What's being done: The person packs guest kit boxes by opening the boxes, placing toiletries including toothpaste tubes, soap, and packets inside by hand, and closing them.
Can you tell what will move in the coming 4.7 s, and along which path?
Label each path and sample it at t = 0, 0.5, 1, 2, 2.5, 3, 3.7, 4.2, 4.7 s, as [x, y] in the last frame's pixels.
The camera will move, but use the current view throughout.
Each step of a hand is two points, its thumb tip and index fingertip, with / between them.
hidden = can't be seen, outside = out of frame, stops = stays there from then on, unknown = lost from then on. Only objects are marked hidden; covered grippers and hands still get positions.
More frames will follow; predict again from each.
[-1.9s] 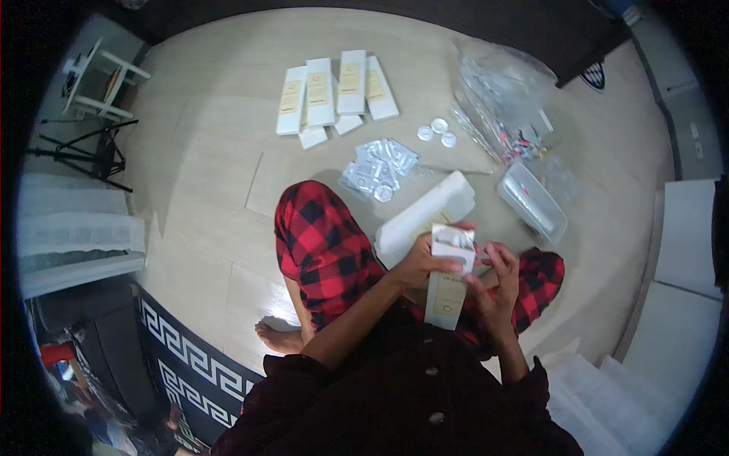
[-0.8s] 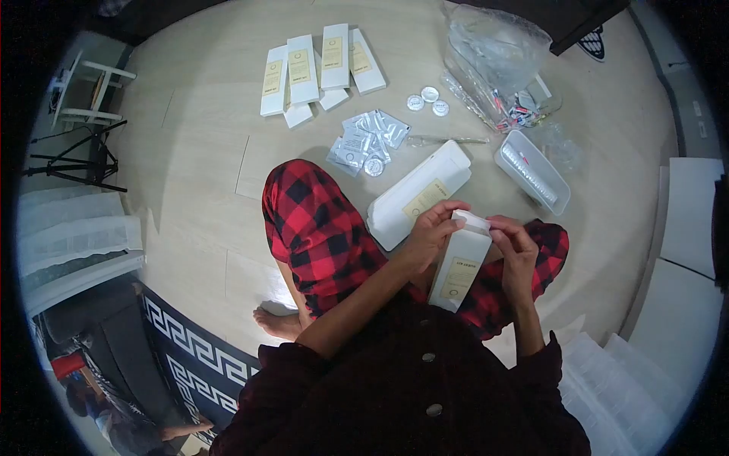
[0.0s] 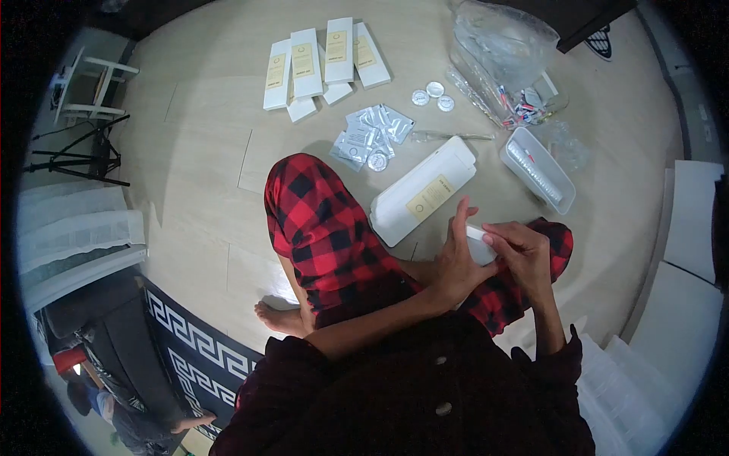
white guest kit box with yellow label: [475, 258] [474, 256] [472, 257] [454, 269] [383, 129] [302, 55] stops
white guest kit box with yellow label: [425, 192] [425, 192] [425, 192] [425, 192] [425, 192] [425, 192] [424, 183] [438, 197] [480, 166]
left hand: [499, 263]/[461, 196] [492, 263]/[465, 206] [490, 263]/[473, 214] [457, 234]/[458, 226] [379, 142]/[362, 120] [304, 63]/[296, 48] [423, 224]/[415, 178] [437, 212]/[418, 160] [469, 192]/[430, 143]
right hand: [487, 240]/[488, 225] [489, 232]/[488, 226] [486, 238]/[488, 232] [473, 251]/[473, 231] [433, 230]/[421, 229] [448, 171]/[459, 151] [440, 181]/[459, 163] [459, 167]/[473, 162] [530, 153]/[545, 129]

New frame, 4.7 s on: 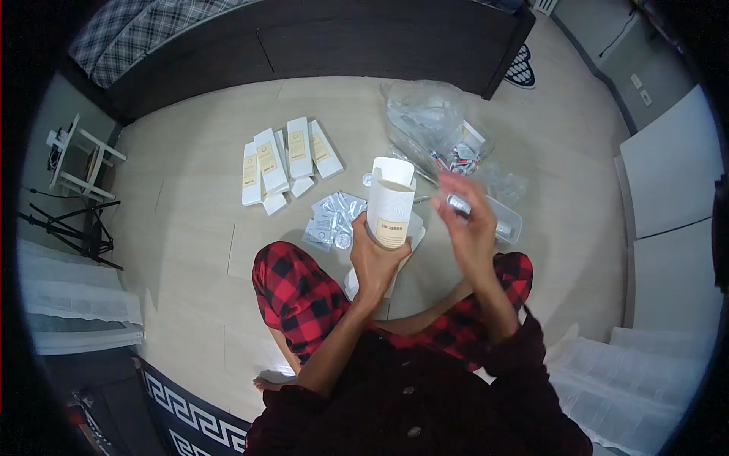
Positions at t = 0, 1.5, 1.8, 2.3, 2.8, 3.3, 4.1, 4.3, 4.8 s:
white guest kit box with yellow label: [390, 217] [460, 222] [450, 241] [409, 277] [394, 297] [403, 304] [403, 308] [401, 309] [369, 259]
left hand: [411, 245]/[373, 214] [412, 262]/[409, 271] [411, 272]/[407, 277] [408, 260]/[398, 239] [402, 266]/[403, 261] [414, 294]/[406, 272] [417, 295]/[421, 281] [414, 299]/[419, 287] [416, 283]/[358, 225]
right hand: [437, 199]/[445, 177] [460, 217]/[445, 215] [455, 220]/[439, 219] [435, 253]/[436, 237] [430, 263]/[425, 263] [436, 288]/[433, 278] [435, 293]/[429, 283] [433, 296]/[427, 283] [426, 226]/[424, 218]

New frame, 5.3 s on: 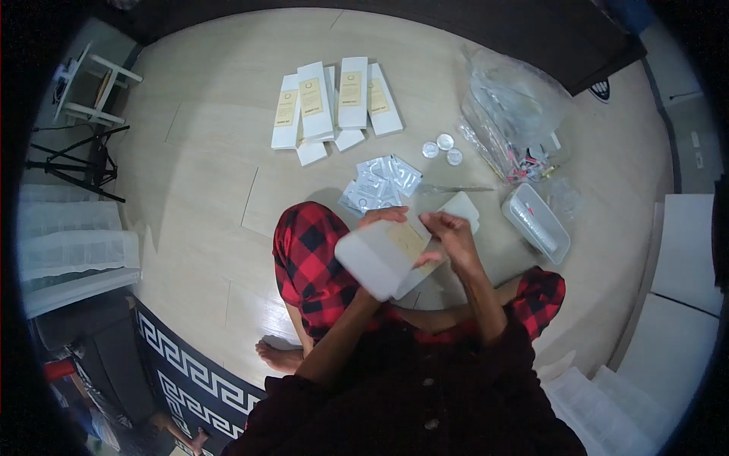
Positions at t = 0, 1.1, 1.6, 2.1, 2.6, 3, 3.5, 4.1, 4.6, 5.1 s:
white guest kit box with yellow label: [387, 251] [410, 204] [441, 210] [461, 219] [445, 237] [421, 220] [396, 248] [399, 226] [443, 247] [462, 258]
toothbrush in clear wrapper: [458, 188] [463, 187] [546, 203] [504, 225] [477, 238] [455, 217] [441, 258] [433, 221] hidden hidden
small red and white toothpaste tube: [530, 210] [530, 210] [530, 210] [530, 210] [525, 203] [508, 189] hidden hidden hidden hidden
silver-white toiletry packet: hidden hidden hidden [403, 176] [403, 176] [403, 176] [403, 176] [423, 155] [483, 243] [501, 249]
left hand: [436, 257]/[394, 219] [415, 222]/[390, 195] [439, 233]/[420, 200] [458, 242]/[449, 206] [438, 252]/[428, 220] [420, 238]/[402, 205] [418, 243]/[387, 228] [411, 239]/[380, 214] [439, 262]/[423, 228] [457, 276]/[448, 238]
right hand: [424, 220]/[421, 217] [451, 189]/[449, 176] [561, 206]/[605, 188] [510, 232]/[525, 209] [526, 199]/[536, 206] [526, 200]/[527, 187] [404, 171]/[407, 162] [435, 162]/[436, 161] [524, 258]/[515, 251] [536, 263]/[533, 256]

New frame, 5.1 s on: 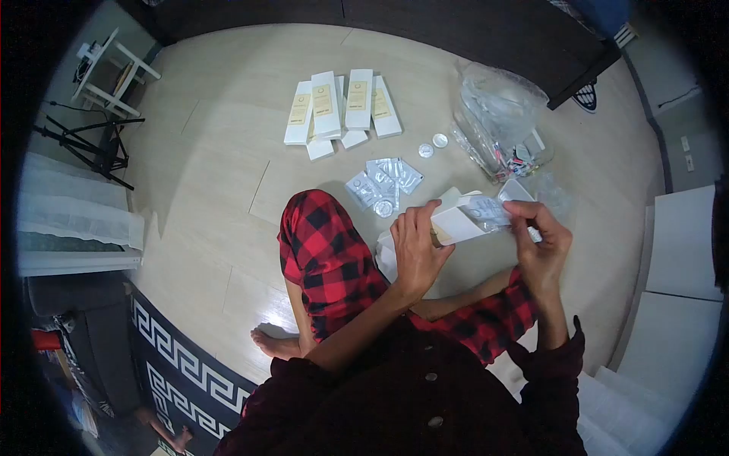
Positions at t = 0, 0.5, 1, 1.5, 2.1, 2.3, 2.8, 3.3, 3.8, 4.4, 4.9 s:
white guest kit box with yellow label: [452, 225] [456, 226] [456, 272] [454, 285] [452, 290] [456, 290] [458, 290] [459, 291] [456, 291] [453, 291] [449, 289]
left hand: [450, 245]/[439, 202] [457, 251]/[440, 211] [464, 261]/[443, 238] [448, 251]/[453, 240] [442, 246]/[438, 226] [446, 248]/[473, 256] [445, 249]/[480, 265] [445, 253]/[481, 271] [447, 251]/[476, 264] [455, 253]/[454, 249] [458, 256]/[462, 251]
right hand: [517, 214]/[511, 204] [477, 227]/[489, 202] [465, 242]/[468, 234] [463, 253]/[466, 243] [469, 257]/[469, 241] [473, 254]/[471, 245] [469, 258]/[461, 248] [468, 254]/[462, 249] [469, 269]/[462, 253] [469, 260]/[473, 250] [465, 261]/[464, 254]

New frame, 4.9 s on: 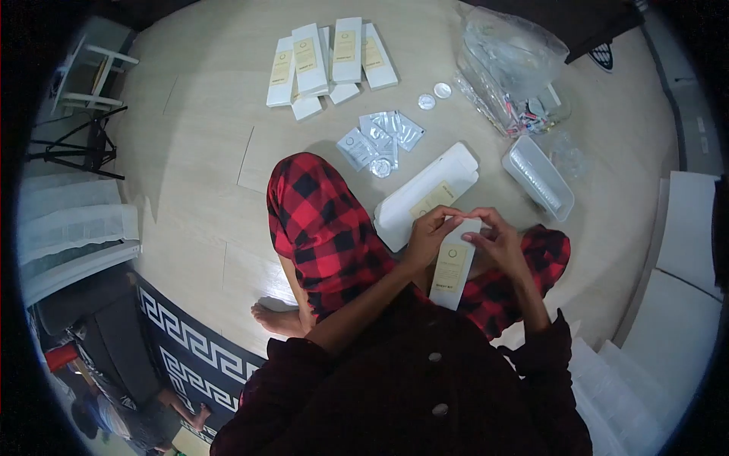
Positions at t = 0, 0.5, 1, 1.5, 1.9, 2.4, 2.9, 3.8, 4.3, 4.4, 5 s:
white guest kit box with yellow label: [453, 263] [446, 145] [329, 34] stops
round white wrapped soap: [380, 168] [380, 168] [380, 168] [380, 168] [380, 168] [380, 168] [380, 168] [379, 166] [420, 94] stops
large clear plastic bag: [514, 55] [514, 55] [514, 55] [505, 59] [515, 48] [533, 71] stops
bunch of small toothpaste tubes: hidden hidden hidden hidden hidden hidden [536, 140] [503, 136] [480, 136] stops
left hand: [464, 224]/[469, 218] [415, 161]/[403, 157] [341, 53]/[327, 36] [424, 142]/[413, 115] [441, 213]/[432, 163] [441, 213]/[432, 162] [443, 212]/[430, 161] [384, 179]/[383, 161] [429, 107]/[427, 87] [431, 107]/[426, 81] [445, 206]/[420, 155]
right hand: [472, 231]/[471, 223] [481, 125]/[494, 114] [545, 114]/[542, 110] [508, 84]/[511, 85] [588, 83]/[588, 73] [513, 126]/[520, 106] [524, 125]/[531, 115] [493, 144]/[493, 131] [527, 130]/[531, 123] [539, 128]/[544, 122] [530, 130]/[533, 119]

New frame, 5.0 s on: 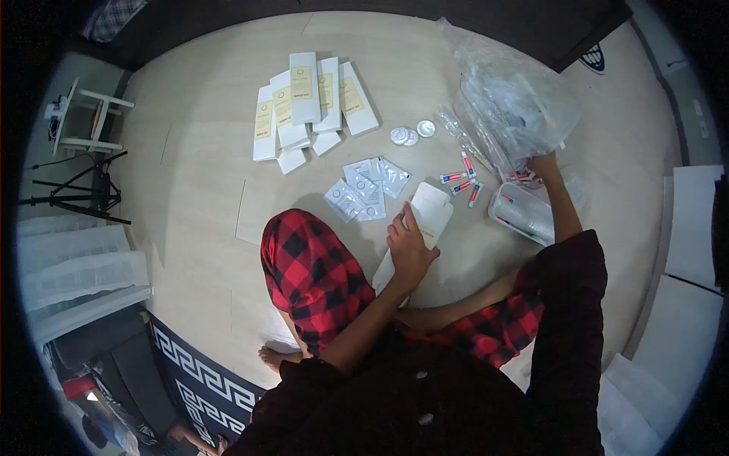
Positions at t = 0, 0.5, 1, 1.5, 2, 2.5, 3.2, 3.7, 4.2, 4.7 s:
white guest kit box with yellow label: [415, 237] [415, 242] [418, 246] [412, 241] [412, 241] [419, 247] [412, 233] [442, 263] [407, 245] [439, 274]
bunch of small toothpaste tubes: [529, 173] [521, 185] [466, 192] stops
small red and white toothpaste tube: hidden hidden [467, 258] [460, 246] [465, 222] stops
left hand: [435, 251]/[405, 203] [433, 253]/[404, 209] [453, 243]/[464, 212] [429, 257]/[405, 217] [434, 259]/[411, 222] [436, 267]/[416, 230] [439, 233]/[404, 212] [430, 248]/[432, 251] [385, 214]/[386, 198] [432, 260]/[421, 234]
right hand: [521, 156]/[525, 143] [512, 183]/[511, 180] [472, 201]/[472, 188] [462, 257]/[466, 252] [423, 226]/[431, 209] [430, 229]/[441, 223] [426, 277]/[428, 262] [466, 228]/[451, 225] [434, 285]/[432, 285] [454, 251]/[456, 236]

